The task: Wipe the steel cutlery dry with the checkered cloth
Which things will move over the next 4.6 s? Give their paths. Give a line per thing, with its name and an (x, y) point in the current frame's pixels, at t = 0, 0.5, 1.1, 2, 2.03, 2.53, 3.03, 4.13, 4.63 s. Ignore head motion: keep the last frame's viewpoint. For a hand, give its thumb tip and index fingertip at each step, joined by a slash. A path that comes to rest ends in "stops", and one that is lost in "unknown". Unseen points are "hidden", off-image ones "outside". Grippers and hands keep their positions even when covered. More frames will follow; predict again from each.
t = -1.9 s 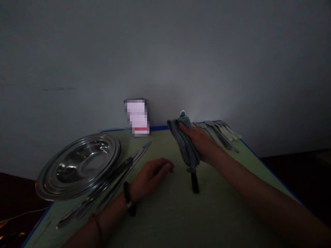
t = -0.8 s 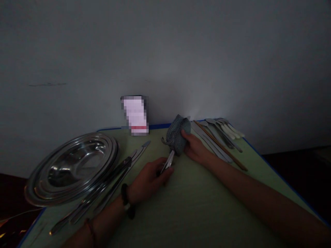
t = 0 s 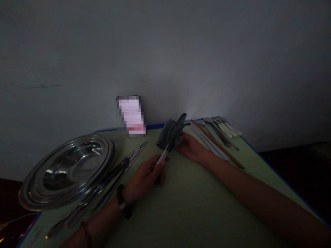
blue-grey checkered cloth: (171, 133) (171, 135) (171, 134) (179, 132) (178, 132) (180, 131) (176, 131) (175, 131) (166, 138)
steel table knife: (166, 151) (166, 155) (166, 156) (174, 156) (174, 156) (176, 154) (171, 154) (171, 154) (162, 160)
left hand: (166, 162)/(169, 162) (168, 164)/(171, 164) (169, 166)/(171, 165) (165, 192)/(159, 193) (165, 191)/(159, 193) (169, 187)/(162, 192) (171, 176)/(163, 187) (169, 170)/(167, 182) (165, 163)/(163, 179)
right hand: (175, 138)/(174, 135) (174, 139)/(172, 137) (169, 144)/(167, 138) (182, 127)/(178, 127) (182, 127)/(178, 127) (182, 124)/(176, 130) (181, 127)/(176, 130) (170, 140)/(171, 132) (159, 152)/(162, 142)

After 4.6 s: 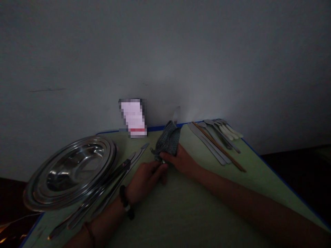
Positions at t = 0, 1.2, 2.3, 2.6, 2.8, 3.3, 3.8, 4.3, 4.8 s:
blue-grey checkered cloth: (168, 140) (166, 137) (162, 129) (169, 126) (172, 125) (166, 125) (166, 126) (171, 125) (162, 129)
steel table knife: (163, 161) (163, 161) (162, 152) (166, 150) (166, 149) (164, 147) (165, 148) (166, 148) (161, 151)
left hand: (166, 165)/(164, 180) (163, 179)/(169, 172) (162, 176)/(165, 175) (165, 183)/(166, 180) (164, 181)/(167, 169) (164, 175)/(169, 194) (170, 187)/(162, 202) (162, 180)/(160, 198) (166, 175)/(168, 180)
right hand: (161, 153)/(163, 143) (167, 137)/(163, 141) (163, 128)/(161, 131) (170, 125)/(168, 126) (173, 122)/(170, 125) (167, 124)/(162, 128) (169, 128)/(166, 127) (172, 129)/(169, 126) (166, 133)/(164, 134)

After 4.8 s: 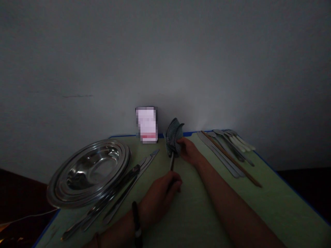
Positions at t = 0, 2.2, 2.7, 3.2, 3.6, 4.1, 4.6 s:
blue-grey checkered cloth: (174, 136) (170, 142) (174, 141) (173, 139) (169, 154) (191, 136) (183, 137)
steel table knife: (173, 157) (171, 163) (175, 163) (173, 161) (170, 174) (185, 160) (178, 160)
left hand: (178, 183)/(180, 188) (177, 182)/(183, 185) (179, 190)/(185, 195) (177, 186)/(184, 188) (178, 185)/(185, 188) (179, 200)/(183, 205) (175, 190)/(183, 198)
right hand: (177, 140)/(176, 141) (171, 136)/(168, 142) (175, 134)/(173, 138) (173, 134)/(170, 141) (166, 149)/(165, 151) (190, 129)/(187, 133) (185, 130)/(179, 137)

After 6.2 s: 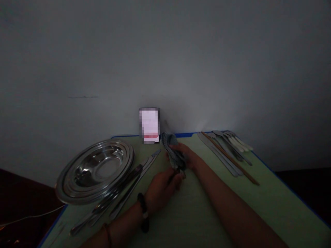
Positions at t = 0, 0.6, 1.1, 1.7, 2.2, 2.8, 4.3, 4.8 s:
blue-grey checkered cloth: (173, 151) (176, 143) (173, 145) (172, 145) (171, 145) (187, 134) hidden (188, 133)
steel table knife: (175, 170) (178, 165) (176, 166) (175, 167) (173, 164) (182, 154) stops
left hand: (181, 174)/(179, 184) (181, 173)/(180, 174) (178, 170)/(180, 182) (177, 169)/(179, 185) (174, 165)/(174, 181) (179, 177)/(170, 190) (182, 183)/(178, 193) (175, 167)/(174, 174)
right hand: (170, 146)/(170, 147) (173, 137)/(171, 141) (172, 138)/(167, 142) (177, 160)/(162, 151) (169, 156)/(161, 152) (187, 131)/(179, 132) unknown

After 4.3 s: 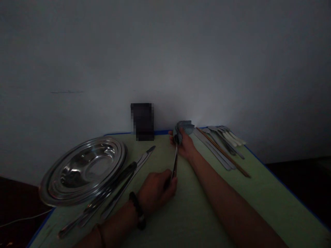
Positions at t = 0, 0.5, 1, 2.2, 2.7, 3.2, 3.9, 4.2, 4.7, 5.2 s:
blue-grey checkered cloth: hidden (182, 129) (183, 132) (185, 131) (185, 131) (177, 129) (190, 146) (196, 154) (182, 155) (194, 144)
steel table knife: (176, 151) (176, 150) (182, 154) (179, 150) (177, 147) (188, 108) (168, 157) (176, 174) (166, 180) (156, 160)
left hand: (176, 179)/(171, 189) (169, 164)/(168, 171) (159, 146)/(154, 133) (167, 160)/(168, 160) (165, 156)/(166, 159) (154, 146)/(155, 146) (117, 135)/(120, 132) (141, 163)/(145, 165) (138, 164)/(144, 165) (76, 118)/(107, 125)

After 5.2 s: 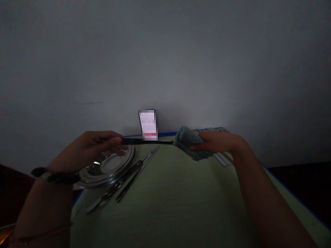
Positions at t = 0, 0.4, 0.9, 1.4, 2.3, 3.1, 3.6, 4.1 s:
blue-grey checkered cloth: (191, 143) (179, 158) (179, 158) (179, 158) (179, 158) (179, 158) (173, 160) (173, 160)
steel table knife: (155, 142) (153, 135) (190, 131) (209, 141) (211, 145) (204, 146) stops
left hand: (105, 121)/(122, 126) (119, 136)/(120, 141) (162, 142)/(160, 135) (182, 172)/(181, 158) (182, 172)/(182, 158) (171, 159)/(175, 148) (144, 161)/(146, 166) unknown
right hand: (192, 151)/(193, 152) (186, 152)/(183, 134) (195, 139)/(195, 142) (209, 145)/(209, 146) (210, 148)/(210, 144) (192, 146)/(193, 146) (180, 164)/(184, 161) (179, 164)/(184, 162)

